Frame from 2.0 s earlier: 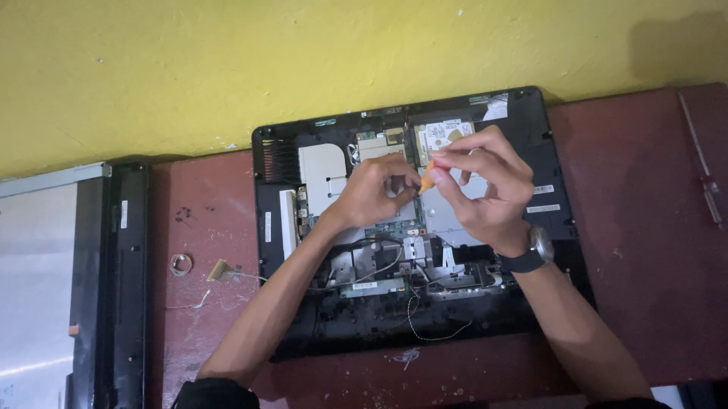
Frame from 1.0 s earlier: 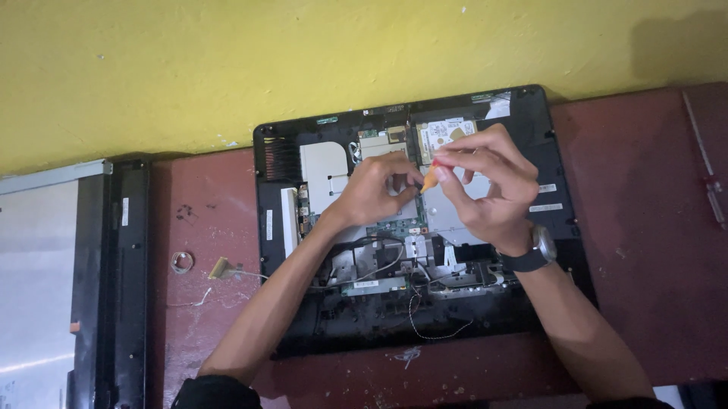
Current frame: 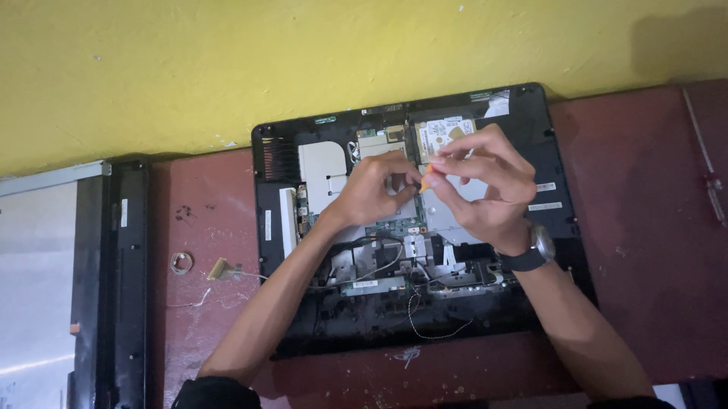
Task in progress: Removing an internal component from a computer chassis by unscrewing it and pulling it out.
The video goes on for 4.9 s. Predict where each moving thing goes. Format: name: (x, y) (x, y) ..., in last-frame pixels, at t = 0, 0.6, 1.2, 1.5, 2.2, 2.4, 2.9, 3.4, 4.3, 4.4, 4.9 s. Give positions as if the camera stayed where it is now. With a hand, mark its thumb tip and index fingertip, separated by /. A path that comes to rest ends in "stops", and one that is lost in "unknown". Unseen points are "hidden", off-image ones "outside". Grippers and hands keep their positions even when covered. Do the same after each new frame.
orange screwdriver with red cap: (430, 175) (431, 173) (433, 174) (431, 171) (434, 170) (434, 170) (438, 164) (443, 164) (635, 152) (607, 174) (585, 200)
left hand: (415, 191)/(422, 181) (413, 189)/(422, 180) (417, 191)/(421, 183) (415, 193)/(420, 185) (416, 193)/(422, 183) (416, 193)/(422, 182) (417, 193)/(421, 181) (417, 202)/(424, 179) (420, 198)/(408, 199) (420, 200)/(407, 201) (427, 200)/(412, 198)
right hand: (429, 174)/(432, 162) (432, 174)/(436, 156) (433, 165)/(433, 155) (431, 167)/(430, 151) (431, 162)/(431, 148) (432, 162)/(430, 147) (437, 160)/(434, 137) (443, 159)/(447, 134) (601, 154)/(615, 120) (585, 181)/(582, 159) (548, 187)/(555, 185)

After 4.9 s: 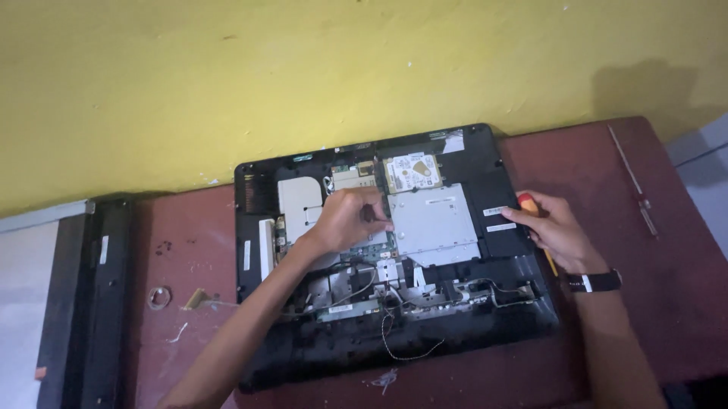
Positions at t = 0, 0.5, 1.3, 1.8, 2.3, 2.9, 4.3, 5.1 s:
orange screwdriver with red cap: (536, 223) (535, 222) (558, 202) (634, 194) (610, 205) (586, 217) (436, 299) (578, 151)
silver optical drive: (433, 224) (444, 223) (501, 210) (555, 204) (565, 182) (575, 158) (499, 56) (499, 56)
left hand: (396, 228)/(382, 226) (398, 227)/(394, 222) (421, 228)/(409, 231) (340, 307)/(347, 302) (342, 355)/(337, 346) (374, 360)/(378, 353) (403, 281)/(402, 260) (373, 368)/(374, 360)
right hand: (503, 212)/(509, 211) (506, 211)/(509, 201) (532, 210)/(533, 188) (590, 197)/(597, 169) unknown

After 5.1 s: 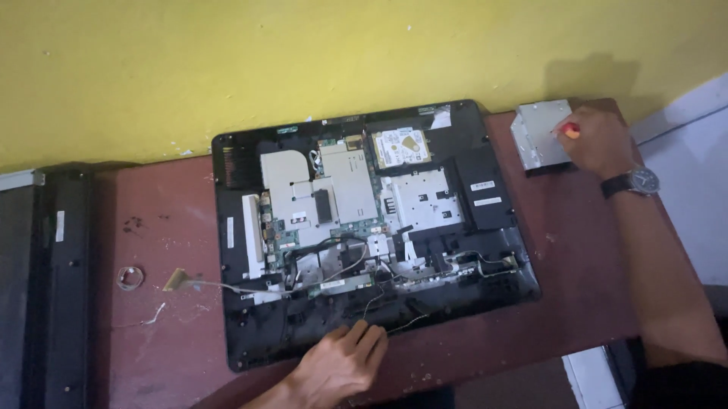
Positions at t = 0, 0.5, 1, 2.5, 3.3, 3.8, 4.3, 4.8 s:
orange screwdriver with red cap: (568, 131) (576, 84) (488, 51) (459, 84) (457, 92) stops
left hand: (381, 346)/(381, 338) (378, 350)/(383, 339) (384, 319)/(399, 301) (432, 125)/(435, 127) (424, 127)/(435, 126) stops
right hand: (562, 133)/(563, 130) (569, 97)/(557, 68) (479, 49)/(498, 10) (453, 87)/(474, 54) (444, 98)/(468, 67) (442, 97)/(456, 74) (451, 90)/(462, 72) (455, 91)/(463, 77)

